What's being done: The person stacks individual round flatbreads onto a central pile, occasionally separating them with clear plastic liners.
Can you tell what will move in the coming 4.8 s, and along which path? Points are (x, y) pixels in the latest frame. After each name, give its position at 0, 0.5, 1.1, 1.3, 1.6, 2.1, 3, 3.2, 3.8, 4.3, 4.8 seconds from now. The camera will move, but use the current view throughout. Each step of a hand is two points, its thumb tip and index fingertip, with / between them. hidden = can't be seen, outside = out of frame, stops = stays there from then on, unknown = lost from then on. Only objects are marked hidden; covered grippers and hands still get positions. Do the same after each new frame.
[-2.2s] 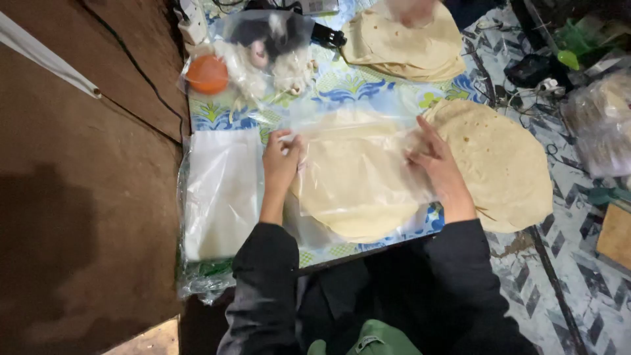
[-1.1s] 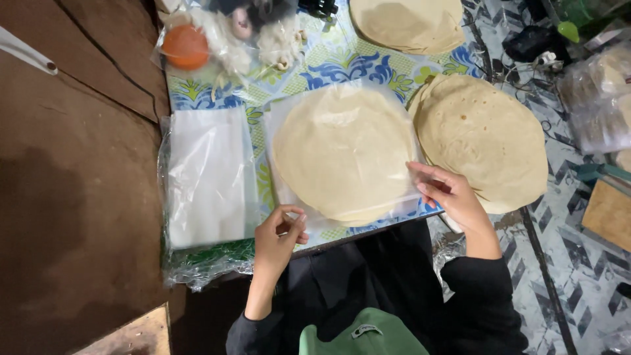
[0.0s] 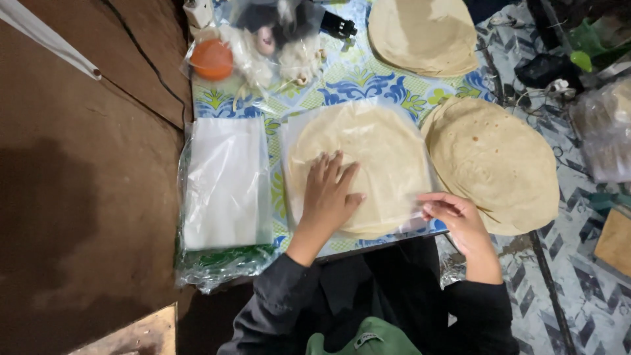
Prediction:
round flatbread: (494, 166) (494, 166) (494, 166) (494, 166) (494, 166) (499, 163) hidden hidden (362, 162) (368, 159) (381, 175)
left hand: (362, 196)/(356, 163) (362, 210)/(352, 161) (357, 151)/(335, 128) (360, 152)/(329, 127) (365, 154)/(326, 127) (319, 153)/(318, 144) (320, 156)/(319, 140) (320, 156)/(319, 140) (307, 152)/(307, 166) (302, 161)/(289, 168) (251, 207)/(221, 199)
right hand: (427, 209)/(419, 198) (430, 208)/(421, 204) (370, 142)/(377, 117) (423, 148)/(436, 125) (439, 165)/(452, 141) (512, 151)/(503, 145) unknown

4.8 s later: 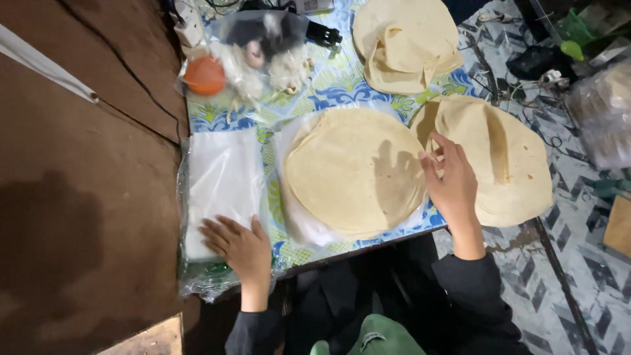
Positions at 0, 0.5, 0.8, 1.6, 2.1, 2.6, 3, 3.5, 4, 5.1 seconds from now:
clear plastic liner: (225, 193) (297, 170) (300, 198) (284, 193) (284, 199) (296, 203) (350, 207) (433, 144) (372, 180) (355, 168)
clear plastic liner: hidden (291, 170) (292, 193) (278, 189) (277, 196) (290, 200) (305, 221) (213, 190) (219, 193) (219, 193)
left hand: (252, 217)/(222, 211) (330, 226)/(325, 204) (298, 227)/(279, 209) (294, 222)/(293, 220) (309, 222)/(310, 218) (304, 220)/(305, 217) (261, 221)/(270, 214) (215, 223)/(182, 209) (316, 200)/(302, 171) (300, 194)/(251, 162)
right hand: (421, 157)/(432, 136) (331, 202)/(321, 188) (336, 197)/(323, 194) (320, 216)/(317, 205) (329, 213)/(322, 212) (319, 222)/(317, 218) (384, 182)/(379, 182) (471, 161)/(457, 146) (419, 164)/(385, 165) (421, 181)/(426, 146)

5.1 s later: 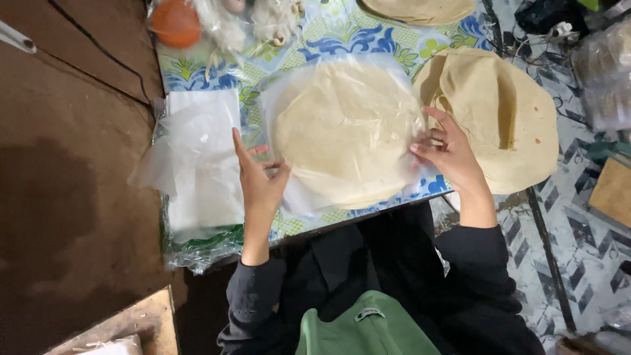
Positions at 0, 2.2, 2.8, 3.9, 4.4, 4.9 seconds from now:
clear plastic liner: (345, 136) (365, 142) hidden hidden hidden hidden
round flatbread: (495, 118) (628, 150) (366, 146) (358, 143) (365, 140) (365, 140)
clear plastic liner: (189, 158) (189, 158) (189, 158) (189, 158) (207, 164) (305, 179)
left hand: (286, 165)/(229, 130) (362, 146)/(341, 124) (296, 134)/(294, 138) (255, 173)/(251, 172) (233, 204)/(223, 194) (275, 239)/(258, 186)
right hand: (415, 149)/(422, 111) outside (411, 114)/(418, 110) (397, 118)/(414, 91) (292, 160)/(281, 130) (318, 230)/(304, 202)

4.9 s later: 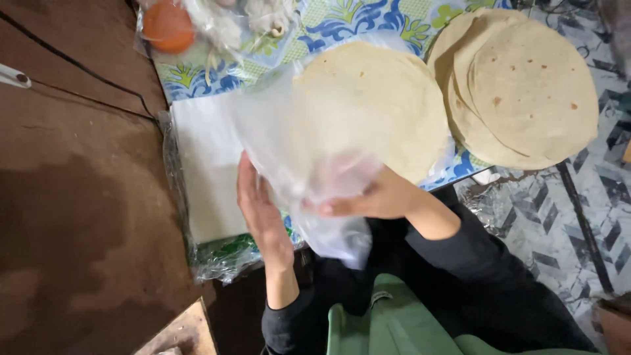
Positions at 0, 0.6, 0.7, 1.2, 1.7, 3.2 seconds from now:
clear plastic liner: (308, 163) (379, 128) (376, 120) (363, 115) (361, 115) (357, 118)
left hand: (280, 225)/(260, 173) (297, 139)/(262, 106) (300, 119)/(257, 85) (306, 143)/(250, 115) (319, 135)/(277, 102) (344, 120)/(338, 97)
right hand: (324, 214)/(308, 186) (460, 103)/(462, 94) (449, 77)/(454, 51) (431, 94)/(454, 47) (431, 125)/(438, 83) (366, 102)/(367, 67)

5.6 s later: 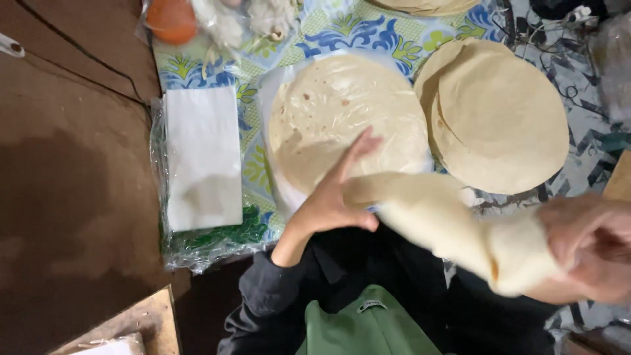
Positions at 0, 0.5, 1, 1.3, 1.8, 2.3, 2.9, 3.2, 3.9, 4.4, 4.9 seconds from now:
round flatbread: (463, 227) (441, 286) (344, 125) stops
clear plastic liner: (203, 158) (203, 158) (203, 158) (203, 158) (203, 158) (203, 158) (203, 158) (203, 158) (203, 158) (203, 158) (190, 147)
left hand: (380, 219)/(362, 131) (377, 291)/(397, 270) (283, 125)/(269, 119) (292, 133)/(275, 126) (289, 117)/(276, 117) (296, 88)/(272, 79) (274, 94)/(276, 90) (275, 84)/(275, 89) (281, 79)/(273, 88) (222, 139)/(211, 134) (220, 161)/(218, 158)
right hand: outside/(609, 245) (596, 302)/(585, 334) (401, 111)/(411, 85) (400, 116)/(404, 93) (349, 124)/(362, 85) (324, 145)/(329, 104) (323, 147)/(329, 106) (323, 146)/(328, 105) (323, 146)/(328, 104) stops

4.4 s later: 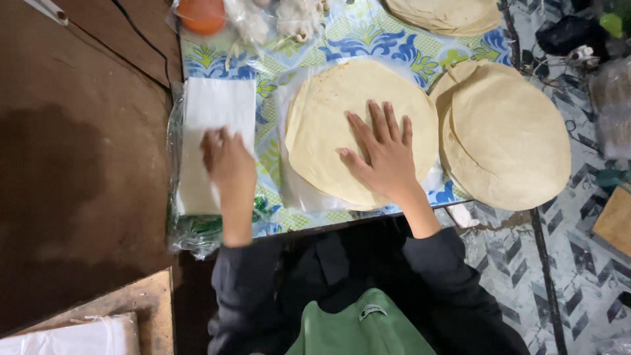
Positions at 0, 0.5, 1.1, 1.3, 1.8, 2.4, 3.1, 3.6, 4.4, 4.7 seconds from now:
clear plastic liner: (217, 144) (211, 142) (223, 137) (230, 144) (243, 141) (353, 129) (351, 142) (354, 138) stops
left hand: (240, 137)/(229, 131) (235, 159)/(234, 156) (242, 164)/(230, 161) (277, 180)/(270, 173) (257, 169)/(254, 152) (293, 150)/(283, 159) (305, 188)/(293, 198) (321, 148)/(283, 115) (362, 137)/(326, 96) (358, 134)/(324, 96)
right hand: (343, 152)/(351, 113) (341, 150)/(349, 110) (299, 166)/(294, 143) (267, 153)/(268, 128) (286, 152)/(272, 119) (438, 116)/(433, 102) (422, 163)/(433, 130) (388, 137)/(398, 101) (447, 111)/(476, 90) (495, 93)/(496, 83)

